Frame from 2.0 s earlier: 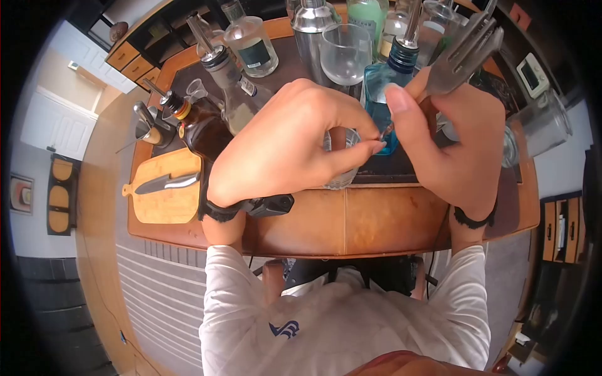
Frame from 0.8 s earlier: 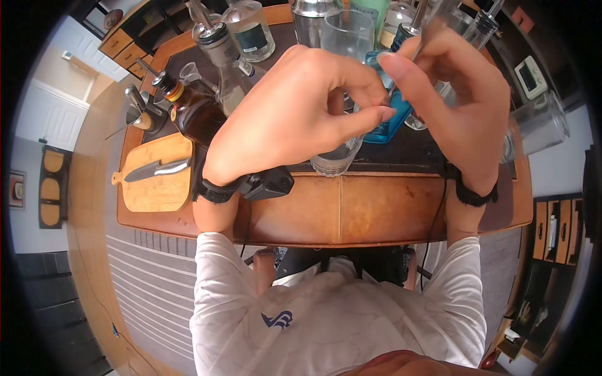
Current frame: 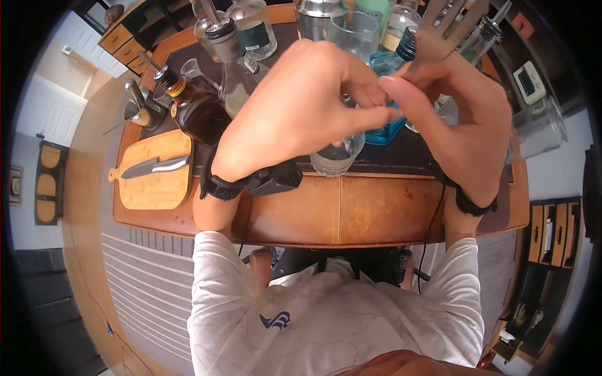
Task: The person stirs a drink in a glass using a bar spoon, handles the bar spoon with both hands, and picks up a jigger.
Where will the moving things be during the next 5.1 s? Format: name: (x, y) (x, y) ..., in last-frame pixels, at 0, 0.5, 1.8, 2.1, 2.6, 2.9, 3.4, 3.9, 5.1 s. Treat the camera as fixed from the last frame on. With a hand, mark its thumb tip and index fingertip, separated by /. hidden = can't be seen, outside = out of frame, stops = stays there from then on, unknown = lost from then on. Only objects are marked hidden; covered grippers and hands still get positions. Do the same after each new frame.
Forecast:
metal bar spoon with fork end: (390, 94) (373, 99) (377, 97) (394, 102) (375, 94) (389, 98) (386, 103) (389, 98) (396, 104)
left hand: (384, 112)/(369, 107) (371, 122)/(358, 104) (364, 107)/(356, 85) (387, 129)/(379, 109) (370, 113)/(367, 86) (375, 109)/(370, 88) (376, 128)/(370, 107) (375, 111)/(373, 87) (385, 122)/(382, 100)
right hand: (390, 88)/(393, 79) (384, 95)/(375, 84) (382, 102)/(388, 84) (390, 88)/(393, 77) (382, 86)/(377, 77) (387, 93)/(392, 81) (387, 82)/(382, 78) (394, 95)/(394, 86) (387, 90)/(395, 81)

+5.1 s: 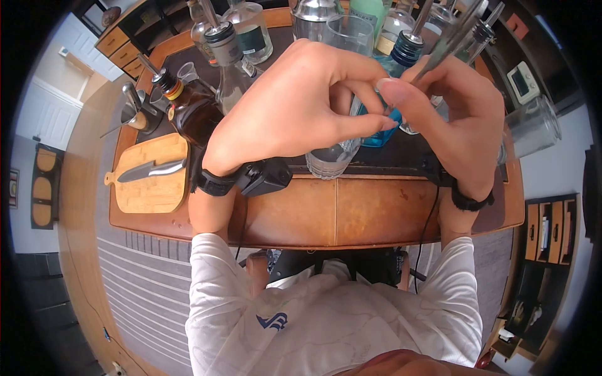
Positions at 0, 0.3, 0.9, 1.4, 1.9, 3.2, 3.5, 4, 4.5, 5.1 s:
metal bar spoon with fork end: (390, 106) (376, 105) (391, 100) (380, 97) (393, 98) (381, 109) (374, 93) (395, 104) (373, 89) (393, 111)
left hand: (380, 124)/(377, 102) (370, 124)/(368, 107) (381, 117)/(374, 97) (376, 123)/(369, 103) (380, 119)/(376, 94) (380, 136)/(369, 119) (371, 116)/(365, 93) (385, 129)/(381, 108) (370, 113)/(363, 87) (376, 133)/(374, 116)
right hand: (382, 93)/(389, 83) (381, 96)/(378, 85) (390, 93)/(394, 75) (382, 86)/(378, 69) (398, 88)/(402, 74) (383, 97)/(380, 81) (382, 84)/(376, 69) (405, 91)/(402, 78) (385, 81)/(378, 69) (395, 96)/(393, 86)

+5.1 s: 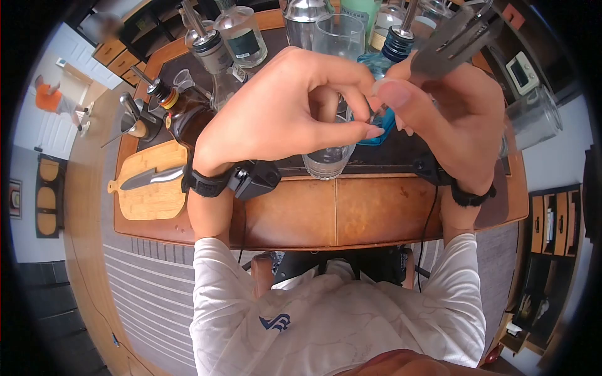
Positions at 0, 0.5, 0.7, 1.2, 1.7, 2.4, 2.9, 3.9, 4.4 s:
metal bar spoon with fork end: (381, 110) (360, 90) (368, 97) (356, 108) (362, 96) (369, 104) (366, 95) (359, 98) (368, 115)
left hand: (367, 133)/(363, 116) (353, 111)/(343, 87) (362, 115)/(347, 95) (359, 138)/(351, 119) (358, 113)/(347, 93) (363, 146)/(361, 128) (358, 113)/(356, 92) (350, 114)/(351, 92) (360, 140)/(356, 127)
right hand: (380, 95)/(378, 85) (370, 87)/(359, 73) (374, 91)/(367, 76) (363, 104)/(359, 95) (369, 83)/(379, 74) (378, 87)/(369, 76) (370, 85)/(372, 70) (367, 92)/(362, 79) (372, 109)/(373, 102)

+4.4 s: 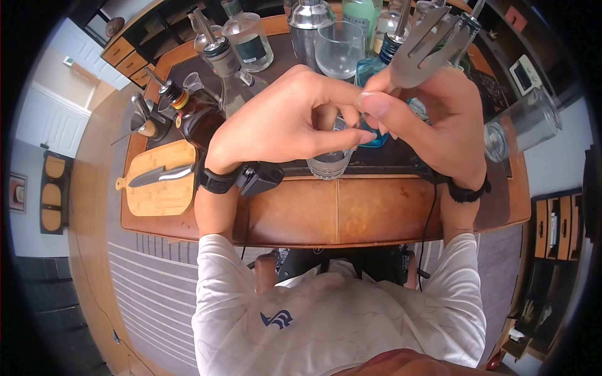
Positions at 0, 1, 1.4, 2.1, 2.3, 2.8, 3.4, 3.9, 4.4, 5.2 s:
metal bar spoon with fork end: (363, 115) (367, 114) (356, 100) (359, 113) (358, 109) (379, 118) (358, 99) (372, 117) (353, 108) (375, 109)
left hand: (357, 138)/(353, 127) (355, 142)/(349, 124) (351, 117)/(356, 89) (355, 148)/(352, 126) (354, 129)/(353, 105) (368, 135)/(366, 116) (351, 122)/(347, 103) (362, 135)/(360, 121) (355, 130)/(353, 113) (366, 136)/(339, 136)
right hand: (364, 108)/(366, 103) (368, 104)/(364, 94) (365, 95)/(355, 79) (365, 105)/(369, 96) (365, 101)/(364, 89) (376, 105)/(378, 95) (367, 93)/(364, 84) (370, 103)/(366, 95) (360, 106)/(362, 96) (369, 88)/(369, 82)

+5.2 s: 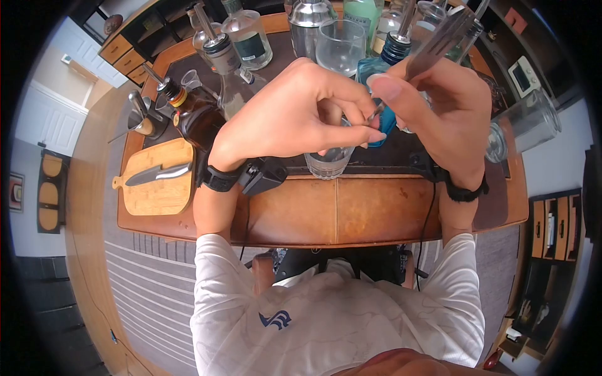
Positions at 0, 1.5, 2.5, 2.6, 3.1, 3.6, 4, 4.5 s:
metal bar spoon with fork end: (379, 109) (372, 92) (368, 93) (368, 90) (349, 80) (352, 79) (349, 83) (345, 83)
left hand: (368, 136)/(341, 136) (359, 103)/(353, 97) (369, 99)/(382, 59) (370, 96)/(371, 62) (356, 80)/(345, 67) (361, 84)/(349, 66) (357, 83)/(348, 67) (344, 87)/(348, 65)
right hand: (375, 88)/(374, 82) (377, 63)/(373, 86) (362, 80)/(366, 98) (360, 78)/(363, 97) (342, 58)/(354, 77) (346, 70)/(356, 83) (342, 70)/(353, 77) (338, 82)/(339, 78)

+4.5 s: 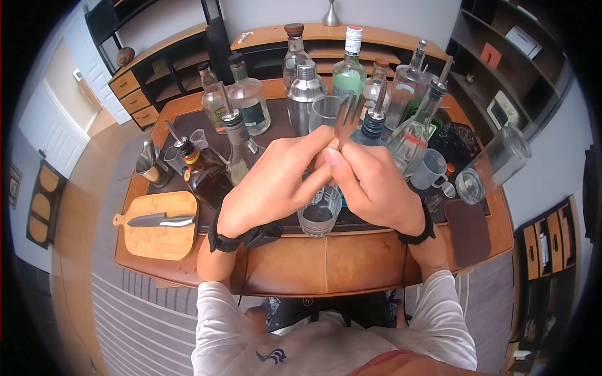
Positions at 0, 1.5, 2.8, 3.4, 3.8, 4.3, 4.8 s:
metal bar spoon with fork end: (331, 160) (341, 170) (344, 175) (331, 184) (340, 176) (344, 181) (332, 175)
left hand: (330, 163)/(334, 144) (331, 178)/(331, 158) (337, 184)/(331, 168) (329, 195)/(329, 183) (335, 185)/(331, 169) (343, 199)/(343, 181) (331, 190)/(327, 174)
right hand: (326, 161)/(326, 156) (340, 167)/(342, 167) (343, 171)/(349, 166) (333, 183)/(332, 172) (340, 175)/(347, 165) (339, 172)/(344, 166) (335, 172)/(339, 166)

